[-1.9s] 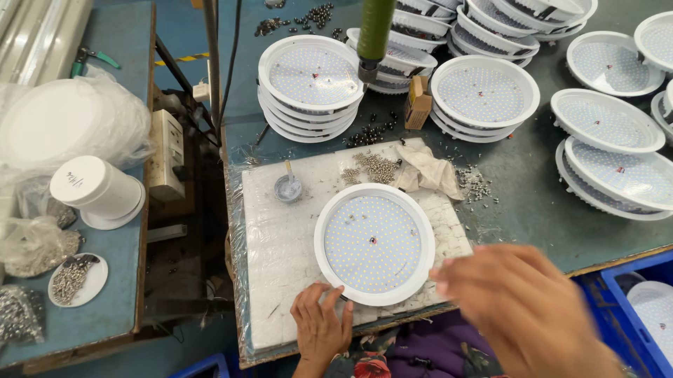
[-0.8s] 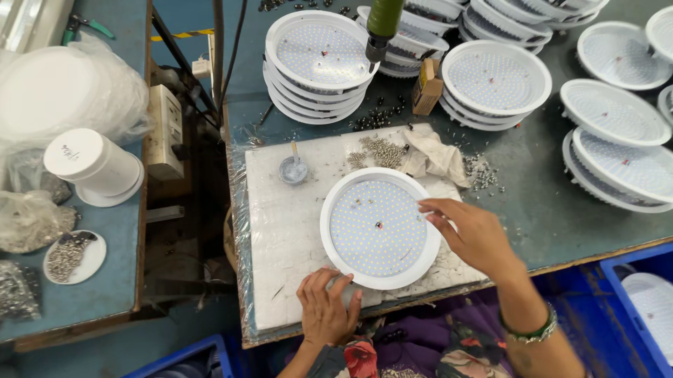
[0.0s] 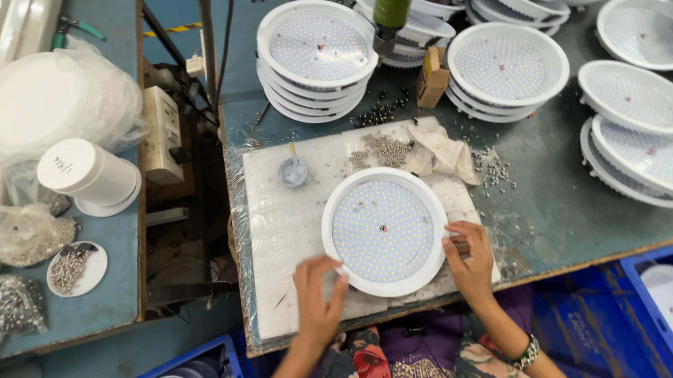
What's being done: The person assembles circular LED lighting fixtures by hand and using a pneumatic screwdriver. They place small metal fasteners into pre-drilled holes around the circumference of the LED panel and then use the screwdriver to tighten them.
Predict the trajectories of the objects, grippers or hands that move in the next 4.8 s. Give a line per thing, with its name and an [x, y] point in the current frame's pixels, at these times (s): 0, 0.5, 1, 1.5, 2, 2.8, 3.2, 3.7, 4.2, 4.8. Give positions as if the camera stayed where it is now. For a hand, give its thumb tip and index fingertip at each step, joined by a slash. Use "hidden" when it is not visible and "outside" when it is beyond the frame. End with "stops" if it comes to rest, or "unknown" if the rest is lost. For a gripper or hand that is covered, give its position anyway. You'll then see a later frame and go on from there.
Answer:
green pneumatic screwdriver: [391, 14] [391, 14] outside [558, 182] [553, 190] [470, 184] [464, 182] [453, 170] stops
small silver screw: hidden hidden [375, 228] [402, 232] [408, 238] [394, 218] [391, 215] [391, 214] [391, 215] hidden
left hand: [345, 277]/[338, 263] [356, 207]/[353, 203] [373, 233]/[368, 229] [396, 234]/[391, 214] [402, 240]/[393, 215] [392, 221]/[390, 187] [389, 218]/[390, 186] [389, 216]/[385, 184] [389, 215]/[384, 185] [371, 212]/[366, 186]
right hand: [444, 240]/[448, 228] [474, 195]/[479, 181] outside [501, 206]/[493, 168] [503, 207]/[493, 178] [433, 195]/[443, 172] [428, 194]/[437, 171] [414, 184]/[425, 167] stops

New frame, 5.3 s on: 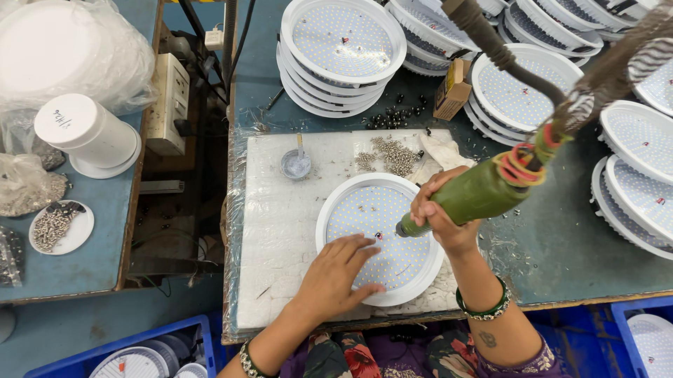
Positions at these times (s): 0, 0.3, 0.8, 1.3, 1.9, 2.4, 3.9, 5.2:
green pneumatic screwdriver: [469, 195] [495, 190] [511, 206] [603, 188] [531, 193] [533, 216] [473, 280] [453, 270]
small silver screw: hidden hidden hidden hidden hidden [384, 245] [385, 282] hidden
left hand: [382, 289]/[376, 249] [389, 253]/[386, 230] [391, 241]/[389, 236] [368, 239]/[374, 230] [356, 218]/[357, 211] [381, 252]/[378, 245] [384, 282]/[392, 258] [366, 289]/[365, 267]
right hand: [425, 204]/[438, 187] [444, 202]/[456, 182] [460, 218]/[472, 196] [530, 200]/[550, 178] [470, 215]/[488, 188] [469, 234]/[486, 207] [425, 285]/[441, 261] [407, 278]/[422, 258]

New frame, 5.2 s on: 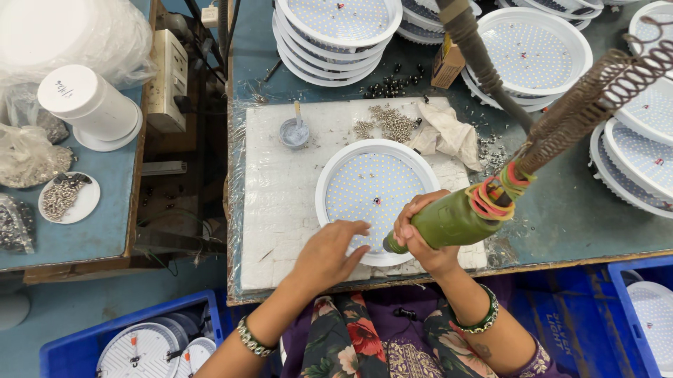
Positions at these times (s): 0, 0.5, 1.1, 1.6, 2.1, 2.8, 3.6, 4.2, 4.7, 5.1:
green pneumatic screwdriver: [450, 220] [540, 181] [547, 169] [525, 156] [525, 155] [489, 151] [438, 91] [424, 87] stops
small silver screw: hidden [364, 185] [397, 212] [405, 212] [403, 209] [392, 192] [371, 154] hidden hidden hidden
left hand: [367, 249]/[366, 226] [361, 195]/[363, 183] [394, 215]/[392, 202] [400, 212]/[392, 186] [398, 207]/[390, 185] [389, 194]/[384, 164] [363, 157]/[371, 131] [369, 161]/[358, 150] stops
right hand: [405, 230]/[420, 210] [482, 198]/[496, 182] [481, 188]/[496, 164] [462, 171]/[478, 146] [466, 170]/[480, 145] [440, 161]/[458, 137] [396, 104]/[409, 89] [386, 105]/[395, 88] stops

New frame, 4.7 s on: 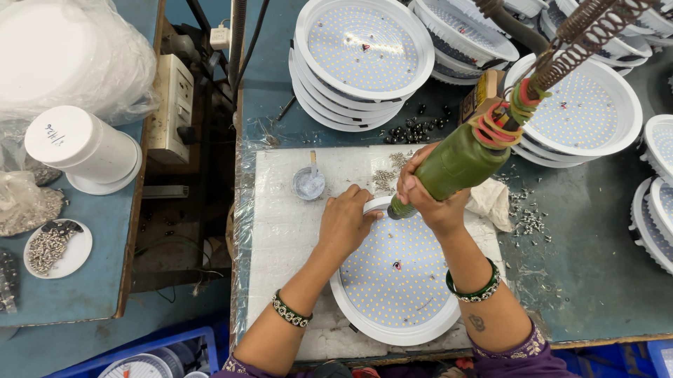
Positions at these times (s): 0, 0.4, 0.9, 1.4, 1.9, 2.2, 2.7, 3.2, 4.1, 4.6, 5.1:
green pneumatic screwdriver: [456, 166] [453, 166] [451, 166] [455, 174] [451, 169] [448, 164] [434, 171] [520, 188] [600, 275] [623, 227] [593, 284]
left hand: [381, 215]/[371, 203] [377, 216]/[371, 203] [378, 216]/[371, 204] [377, 217]/[370, 205] [377, 217]/[370, 204] [375, 216]/[369, 204] [374, 218]/[370, 206] [368, 222]/[365, 210] [388, 251]/[388, 243] [389, 252]/[390, 244] [425, 280]/[418, 255]
right hand: [408, 180]/[418, 163] [407, 181]/[418, 162] [404, 183]/[414, 163] [407, 183]/[421, 167] [401, 183]/[413, 167] [401, 180]/[412, 164] [391, 189]/[403, 172] [456, 207]/[475, 183] [529, 282]/[551, 255] [527, 247]/[554, 218] [508, 290]/[528, 258]

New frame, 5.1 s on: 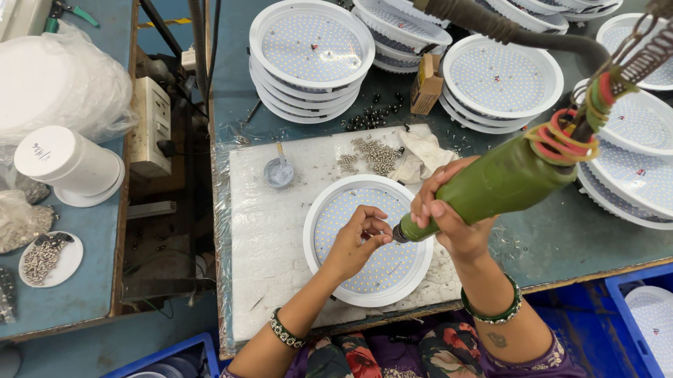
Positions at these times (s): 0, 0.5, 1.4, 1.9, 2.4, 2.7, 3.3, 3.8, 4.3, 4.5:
green pneumatic screwdriver: [494, 185] [494, 191] [449, 204] [437, 203] [424, 201] [435, 205] [472, 195] [486, 168] [481, 115] [478, 104]
left hand: [390, 239]/[382, 218] [388, 237]/[382, 217] [376, 233]/[376, 211] [376, 231]/[373, 210] [374, 257]/[369, 229] [385, 315]/[366, 255] [364, 302]/[369, 256] [368, 307]/[362, 266] [372, 314]/[364, 284] [377, 319]/[362, 286]
right hand: [432, 206]/[446, 178] [432, 205]/[448, 180] [404, 211]/[419, 192] [396, 210]/[410, 191] [387, 216]/[399, 196] [391, 221]/[404, 198] [418, 210]/[435, 189] [427, 191]/[444, 164] [430, 153]/[453, 115] [436, 148]/[448, 121]

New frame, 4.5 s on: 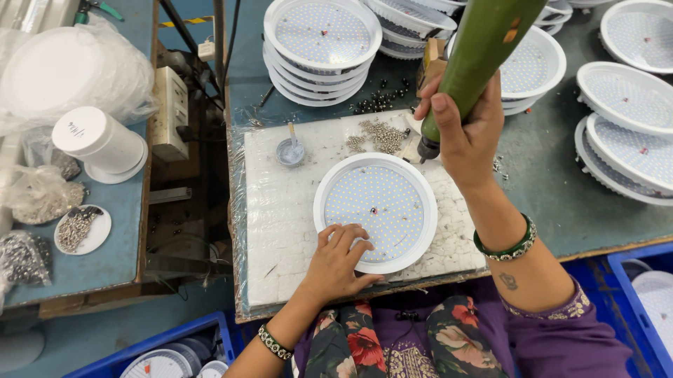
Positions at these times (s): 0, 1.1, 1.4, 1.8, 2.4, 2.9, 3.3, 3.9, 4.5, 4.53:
green pneumatic screwdriver: [478, 53] outside outside outside [499, 19] [482, 152] [464, 178] [450, 180] [423, 179] [423, 179]
round white LED light fixture: [375, 213] [376, 199] [376, 192] [376, 191] [369, 214] stops
small silver screw: hidden hidden hidden hidden hidden [367, 206] [373, 230] [367, 226] [355, 221] [355, 221]
left hand: [381, 279]/[369, 247] [345, 194]/[325, 178] [340, 189]/[324, 168] [333, 184]/[324, 167] [344, 158]/[340, 156] [365, 210]/[363, 202] [371, 236]/[365, 216] [366, 229]/[359, 205] [351, 222]/[350, 196] [351, 223]/[350, 196]
right hand: [439, 96]/[450, 72] [417, 40]/[431, 4] [413, 37]/outside [442, 36]/[440, 8] [454, 55]/[466, 17] [419, 177]/[429, 163] [404, 199]/[412, 184] [390, 199]/[401, 183] [368, 195]/[380, 183] [368, 194]/[379, 184]

